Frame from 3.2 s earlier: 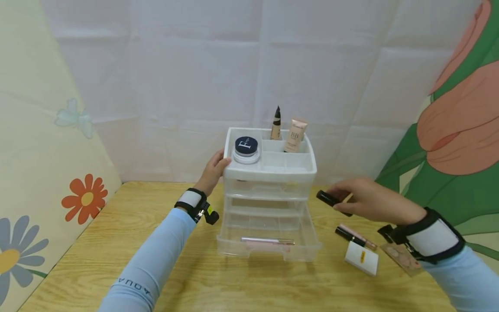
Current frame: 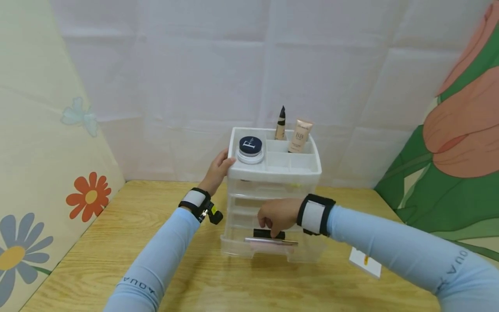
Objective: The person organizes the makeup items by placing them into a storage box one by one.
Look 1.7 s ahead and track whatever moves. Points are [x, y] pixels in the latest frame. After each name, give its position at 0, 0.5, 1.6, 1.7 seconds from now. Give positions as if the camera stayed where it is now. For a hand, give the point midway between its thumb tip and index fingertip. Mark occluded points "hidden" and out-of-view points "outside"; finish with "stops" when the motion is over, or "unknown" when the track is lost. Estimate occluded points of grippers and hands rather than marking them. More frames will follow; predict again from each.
right hand: [279, 234] [287, 224] [350, 211] [353, 212]

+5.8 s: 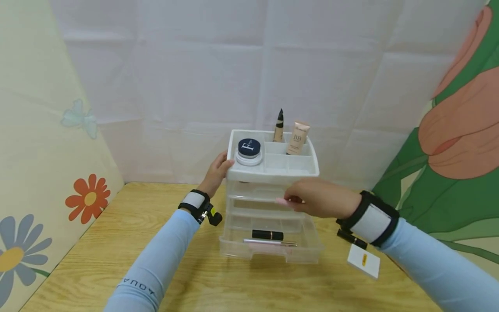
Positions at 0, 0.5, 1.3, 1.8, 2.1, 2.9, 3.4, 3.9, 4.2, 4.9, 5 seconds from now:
slim pink cosmetic tube: hidden [271, 208] [265, 221] [265, 224] [266, 225] stops

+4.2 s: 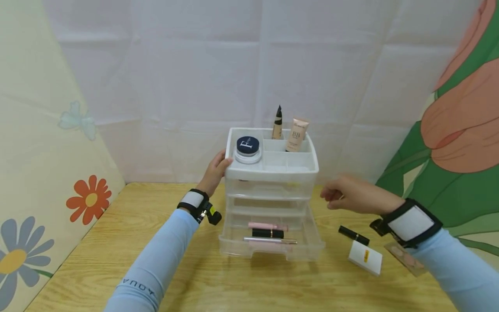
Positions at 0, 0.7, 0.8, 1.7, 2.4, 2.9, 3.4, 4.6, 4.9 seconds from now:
black lipstick tube with gold band: [354, 235] [354, 235] [354, 235] [352, 235] [349, 232] [343, 218] [330, 207] [262, 211] [260, 214]
right hand: [333, 204] [356, 220] [356, 221] [355, 231] [353, 230] [349, 221] [336, 212] [270, 215] [269, 217]

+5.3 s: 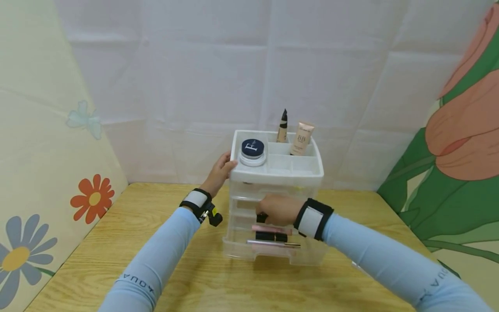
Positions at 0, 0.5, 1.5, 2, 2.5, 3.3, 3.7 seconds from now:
right hand: [274, 223] [274, 226] [275, 224] [281, 221] [289, 228] [289, 250] [289, 253]

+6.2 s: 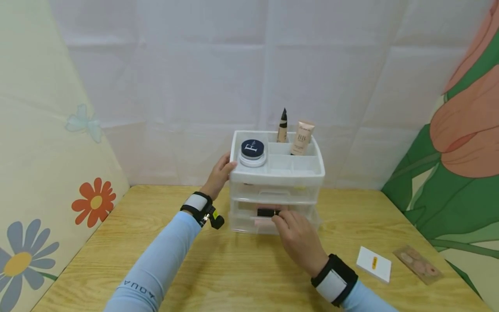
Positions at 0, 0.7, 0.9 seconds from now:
right hand: [288, 221] [287, 210] [287, 208]

